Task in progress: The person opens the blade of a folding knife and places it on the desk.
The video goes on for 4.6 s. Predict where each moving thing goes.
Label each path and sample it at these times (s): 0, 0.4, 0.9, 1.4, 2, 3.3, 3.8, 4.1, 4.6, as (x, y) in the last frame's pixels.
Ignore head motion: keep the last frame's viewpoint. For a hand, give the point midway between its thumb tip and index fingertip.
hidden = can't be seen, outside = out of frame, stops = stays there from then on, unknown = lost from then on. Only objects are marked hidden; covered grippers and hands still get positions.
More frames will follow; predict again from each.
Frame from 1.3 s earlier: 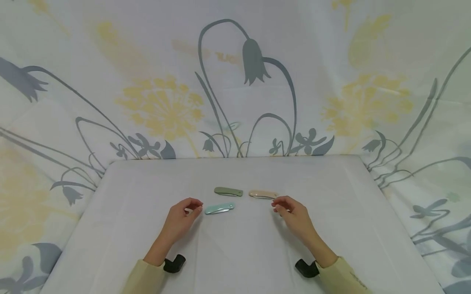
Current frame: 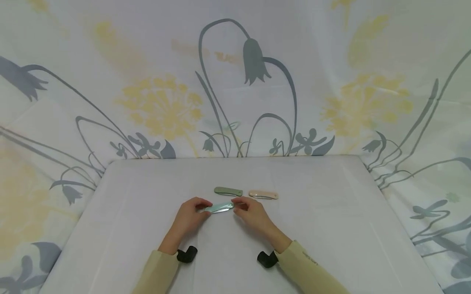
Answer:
light blue folding knife: (219, 208) (220, 208) (220, 211) (221, 209) (224, 209) (230, 208) (229, 209) stops
left hand: (213, 208) (214, 209) (214, 211) (216, 208) (217, 209) (232, 218) (234, 221) stops
right hand: (235, 205) (236, 204) (234, 209) (235, 210) (236, 206) (234, 212) (234, 215) stops

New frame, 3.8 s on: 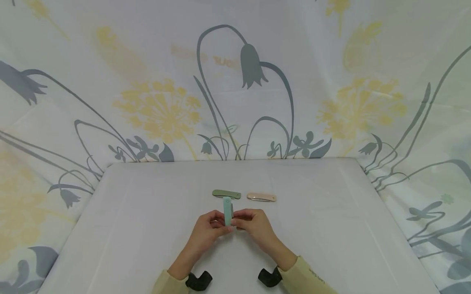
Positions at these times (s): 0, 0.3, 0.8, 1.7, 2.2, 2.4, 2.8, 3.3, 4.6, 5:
light blue folding knife: (227, 212) (227, 212) (227, 215) (227, 213) (224, 214) (225, 212) (226, 210) (223, 207) (225, 232) (225, 223)
left hand: (232, 223) (231, 223) (230, 225) (230, 224) (227, 225) (228, 223) (225, 220) (219, 214) (215, 228) (212, 218)
right hand: (233, 217) (234, 217) (234, 219) (234, 216) (236, 215) (237, 215) (241, 212) (245, 211) (253, 228) (253, 224)

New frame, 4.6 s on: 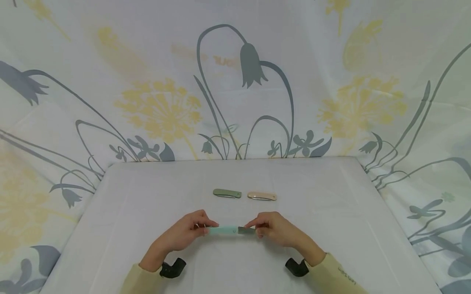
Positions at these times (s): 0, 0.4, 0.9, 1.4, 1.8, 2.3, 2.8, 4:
light blue folding knife: (226, 231) (226, 222) (223, 215) stops
left hand: (216, 227) (212, 217) (210, 215) (209, 214) (210, 212) (209, 210) (216, 194) (218, 193)
right hand: (254, 227) (253, 222) (251, 216) (250, 212) (251, 211) (251, 209) (245, 196) (240, 195)

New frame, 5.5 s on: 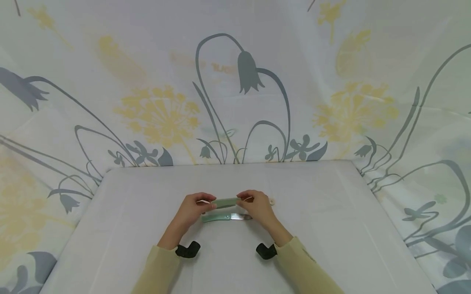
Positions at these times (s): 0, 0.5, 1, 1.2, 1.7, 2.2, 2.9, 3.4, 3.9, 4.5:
olive green folding knife: (225, 203) (232, 209) (235, 215) (233, 212) (234, 210) (235, 210) (229, 203) (224, 204) (224, 208) (226, 221)
left hand: (219, 201) (225, 210) (230, 221) (231, 219) (235, 220) (233, 219) (230, 213) (219, 210) (215, 211) (215, 220)
right hand: (239, 199) (246, 202) (246, 203) (241, 206) (238, 215) (242, 216) (243, 207) (250, 208) (251, 214) (254, 223)

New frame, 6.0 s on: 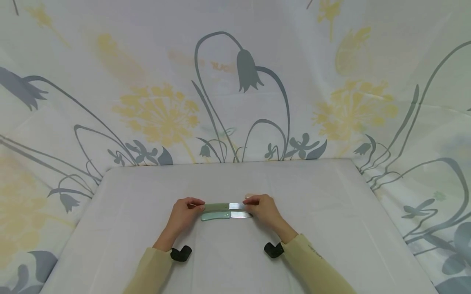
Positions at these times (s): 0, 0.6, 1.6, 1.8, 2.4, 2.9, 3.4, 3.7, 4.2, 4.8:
peach folding knife: (249, 195) (249, 195) (249, 195) (249, 195) (257, 199) (258, 199) (258, 197) (257, 194) (256, 204) (249, 220)
left hand: (206, 204) (207, 206) (227, 193) (237, 192) (250, 195) (251, 195) (253, 196) (250, 195) (246, 204) (248, 222)
right hand: (247, 205) (249, 204) (273, 193) (275, 194) (273, 198) (273, 198) (275, 198) (274, 194) (270, 197) (262, 200)

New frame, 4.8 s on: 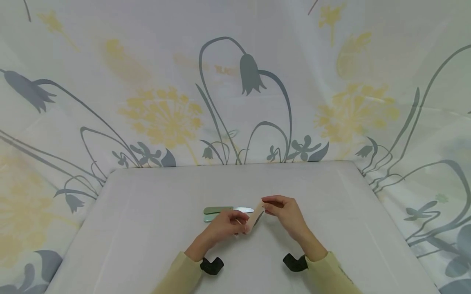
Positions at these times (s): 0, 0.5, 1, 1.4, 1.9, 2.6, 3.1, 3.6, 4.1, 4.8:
peach folding knife: (255, 216) (251, 212) (248, 212) (248, 214) (246, 214) (246, 212) (241, 212) (234, 209) (234, 223) (232, 225)
left hand: (251, 224) (251, 221) (251, 222) (250, 224) (248, 224) (246, 222) (238, 217) (226, 211) (223, 218) (221, 222)
right hand: (265, 201) (256, 211) (254, 215) (254, 217) (252, 215) (254, 217) (257, 215) (257, 219) (261, 228) (262, 226)

